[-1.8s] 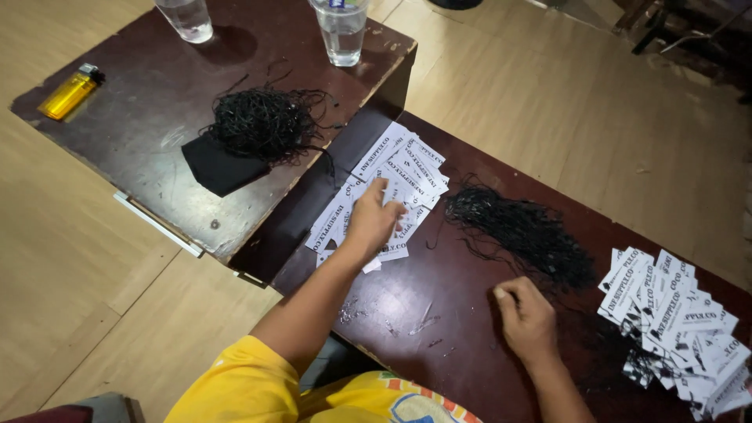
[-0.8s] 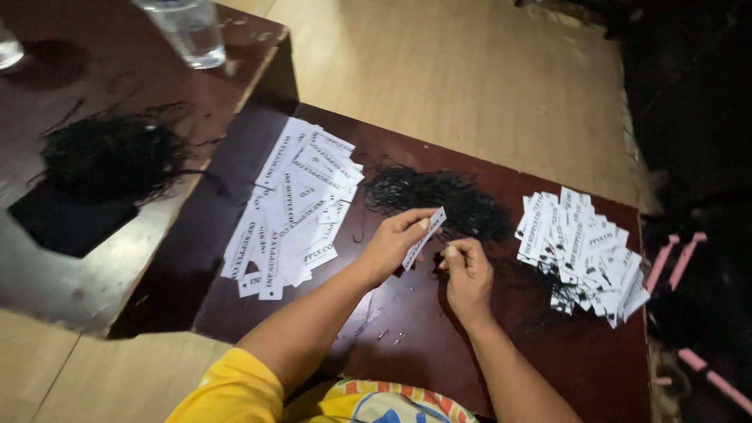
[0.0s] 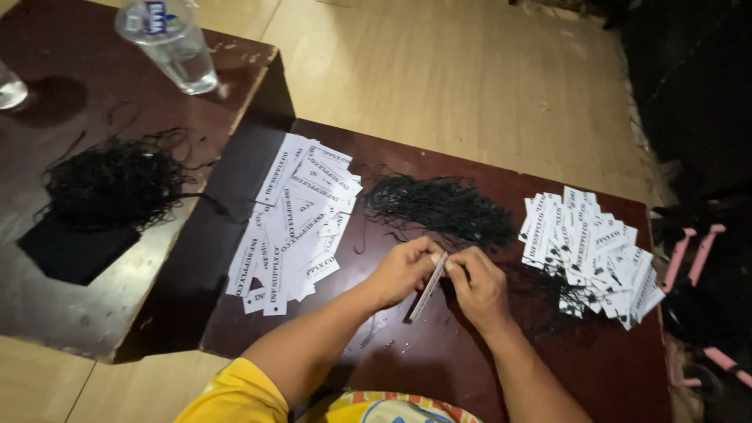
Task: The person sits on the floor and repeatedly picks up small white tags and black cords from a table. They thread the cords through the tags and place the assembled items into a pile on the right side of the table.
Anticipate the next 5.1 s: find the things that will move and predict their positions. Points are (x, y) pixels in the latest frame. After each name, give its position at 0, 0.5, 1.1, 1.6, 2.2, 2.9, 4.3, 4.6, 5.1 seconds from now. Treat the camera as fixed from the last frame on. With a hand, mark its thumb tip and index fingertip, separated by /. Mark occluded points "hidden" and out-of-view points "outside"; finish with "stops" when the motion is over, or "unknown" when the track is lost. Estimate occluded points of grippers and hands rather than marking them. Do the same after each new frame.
white printed paper tag: (428, 287) (419, 288) (418, 283) (438, 235) (446, 228) (453, 225) (489, 213) (494, 212) (545, 228)
thin black cord: (445, 263) (440, 267) (440, 262) (436, 262) (428, 245) (445, 261) (472, 276) (470, 271) (508, 264)
left hand: (438, 256)/(447, 254) (438, 258)/(440, 264) (427, 248)/(430, 254) (421, 234)/(419, 239) (403, 220)/(398, 223) (433, 249)/(427, 257) (458, 312)/(449, 311) (442, 261)/(434, 270) (437, 256)/(436, 260)
right hand: (450, 261)/(448, 265) (447, 267)/(447, 263) (446, 269)/(447, 266) (456, 258)/(457, 261) (462, 252)/(463, 255) (466, 250)/(467, 251) (490, 243)/(497, 240) (492, 243)/(503, 235) (568, 234)/(564, 233)

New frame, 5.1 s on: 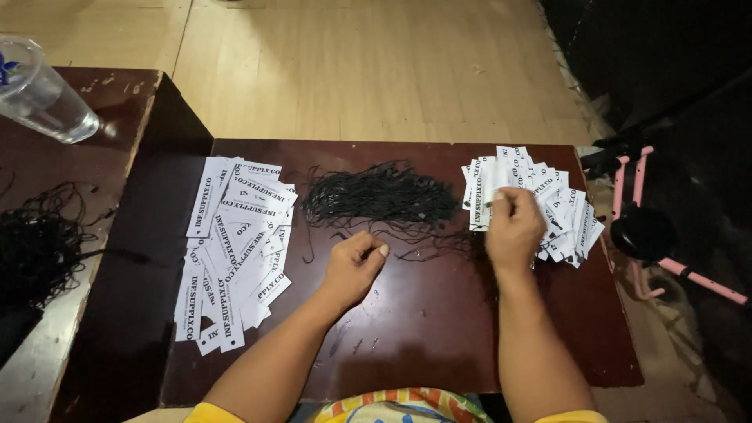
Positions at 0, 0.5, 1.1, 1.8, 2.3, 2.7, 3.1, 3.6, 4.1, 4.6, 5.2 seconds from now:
white printed paper tag: (483, 194) (479, 194) (473, 182) stops
thin black cord: (452, 239) (462, 239) (462, 225) hidden hidden hidden hidden hidden hidden hidden hidden
thin black cord: hidden hidden hidden hidden hidden hidden hidden hidden hidden (438, 224) (415, 233)
right hand: (503, 196)/(498, 195) (523, 200)/(530, 201) (467, 209)/(471, 199) (444, 237)/(445, 233) (443, 237)/(442, 233) (443, 240)/(443, 236) (444, 239)/(445, 237) (443, 238)/(447, 239) (442, 240)/(447, 239) (443, 224)/(443, 223) (424, 230)/(423, 230)

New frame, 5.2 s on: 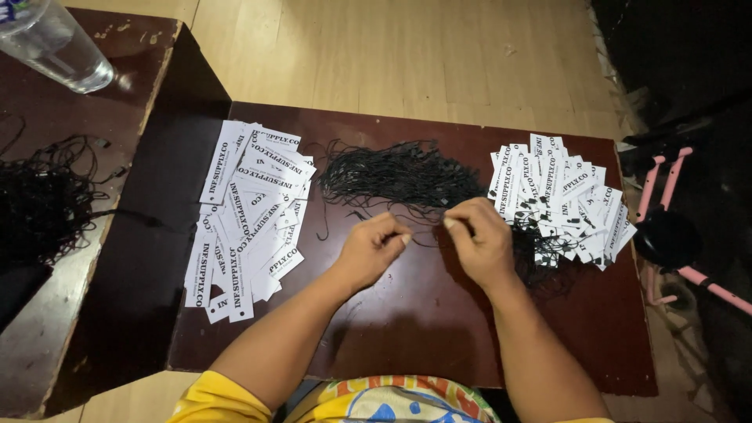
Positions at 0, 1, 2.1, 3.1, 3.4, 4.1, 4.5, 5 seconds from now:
thin black cord: (437, 220) (439, 206) (405, 246) (414, 249) (421, 245) (406, 236) (398, 255) (387, 261)
left hand: (407, 237)/(410, 236) (372, 207)/(376, 203) (403, 244)/(412, 219) (415, 245)/(416, 229) (420, 261)/(422, 219) (387, 218)/(389, 215) (326, 218)/(316, 210) (250, 207)/(222, 201)
right hand: (447, 217)/(446, 217) (499, 202)/(506, 198) (410, 244)/(407, 237) (419, 241)/(420, 248) (427, 236)/(427, 238) (421, 229)/(419, 231) (403, 248)/(402, 254) (395, 256)/(396, 260)

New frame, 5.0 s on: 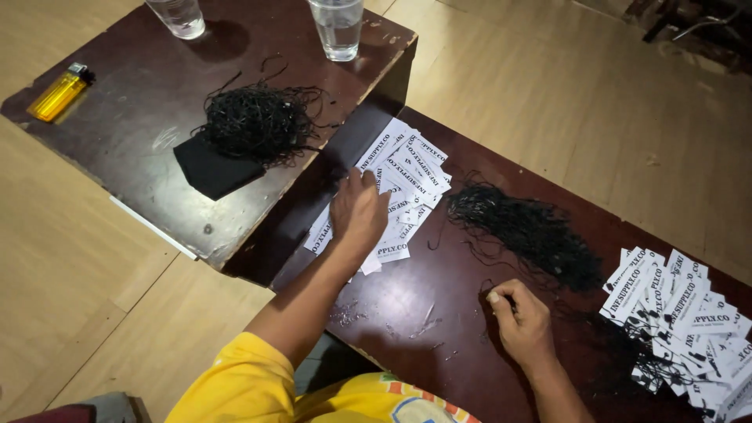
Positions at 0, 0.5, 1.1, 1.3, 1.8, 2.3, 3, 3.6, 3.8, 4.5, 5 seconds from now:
white printed paper tag: (381, 147) (381, 147) (382, 146) (383, 146) (394, 147) (404, 159) (452, 233) (502, 260) (505, 261) (489, 291) (491, 295)
thin black cord: (485, 295) (484, 294) (484, 293) (484, 293) (485, 293) (484, 292) (490, 294) (509, 298) (500, 306) (508, 294) (510, 294)
left hand: (387, 193)/(368, 178) (382, 189)/(368, 180) (387, 192)/(362, 177) (386, 191)/(365, 182) (387, 172)/(380, 183) (389, 180)/(396, 172) (430, 215)/(436, 213) (493, 252)/(499, 236) (509, 244)/(515, 229) (507, 276)/(516, 266) (509, 286)/(519, 274)
right hand: (496, 294)/(493, 299) (495, 294)/(492, 301) (495, 294)/(492, 300) (494, 294)/(493, 301) (495, 294)/(492, 302) (494, 294)/(492, 301) (502, 291)/(498, 295) (516, 286)/(514, 288) (510, 288)/(511, 289) (521, 283)/(518, 286) (525, 284)/(521, 284)

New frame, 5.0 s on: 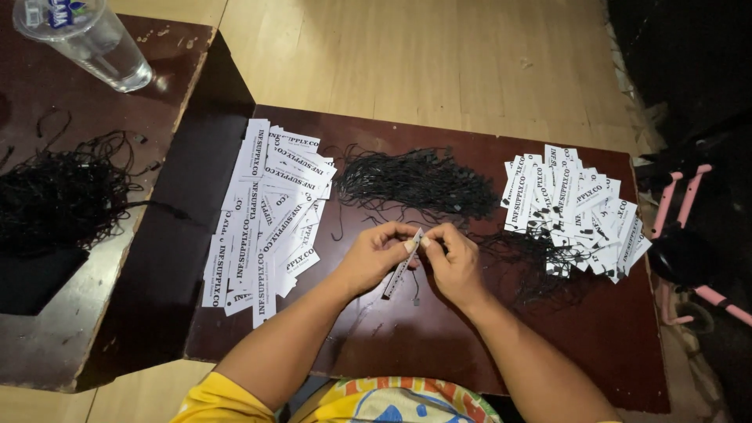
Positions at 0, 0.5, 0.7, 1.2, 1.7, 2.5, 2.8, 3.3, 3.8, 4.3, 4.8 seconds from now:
left hand: (415, 248)/(421, 232) (411, 240)/(423, 234) (414, 242)/(420, 240) (411, 243)/(412, 246) (411, 245)/(413, 249) (409, 242)/(413, 246) (412, 249)/(417, 242) (415, 245)/(418, 241) (412, 246)/(416, 245) (410, 247)/(412, 248) (411, 246)/(411, 250)
right hand: (428, 240)/(426, 241) (427, 240)/(425, 244) (422, 245)/(422, 249) (420, 248)/(422, 255) (421, 250)/(425, 241) (420, 247)/(421, 250) (426, 241)/(426, 245) (425, 242)/(423, 247) (419, 248)/(420, 250) stops

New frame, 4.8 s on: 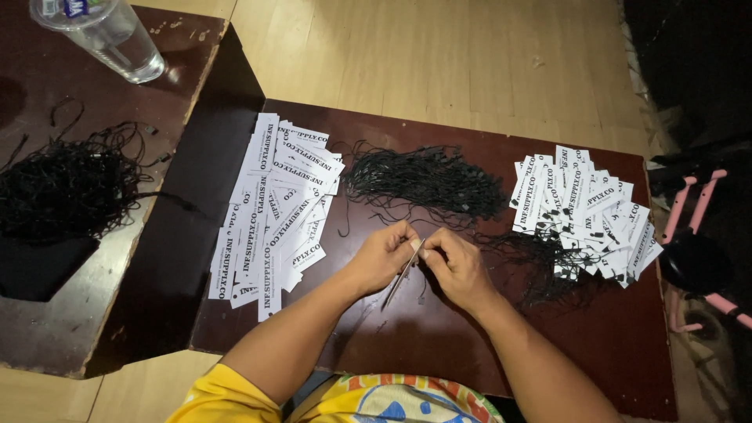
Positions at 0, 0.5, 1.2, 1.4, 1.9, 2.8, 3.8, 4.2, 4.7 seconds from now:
white printed paper tag: (402, 275) (399, 276) (401, 278) (403, 254) (417, 218) (428, 209) (443, 200) (425, 208) (420, 212)
left hand: (417, 244)/(418, 248) (418, 244)/(418, 247) (417, 240)/(417, 247) (413, 237)/(413, 242) (407, 231)/(406, 236) (429, 263)/(428, 248) (416, 243)/(411, 237) (420, 253)/(417, 255) (415, 245)/(419, 244)
right hand: (426, 248)/(428, 253) (427, 248)/(428, 245) (427, 254)/(428, 249) (426, 252)/(428, 253) (431, 241)/(433, 243) (438, 235)/(439, 235) (442, 231)/(443, 235) (442, 229)/(441, 234) (441, 235)/(440, 226)

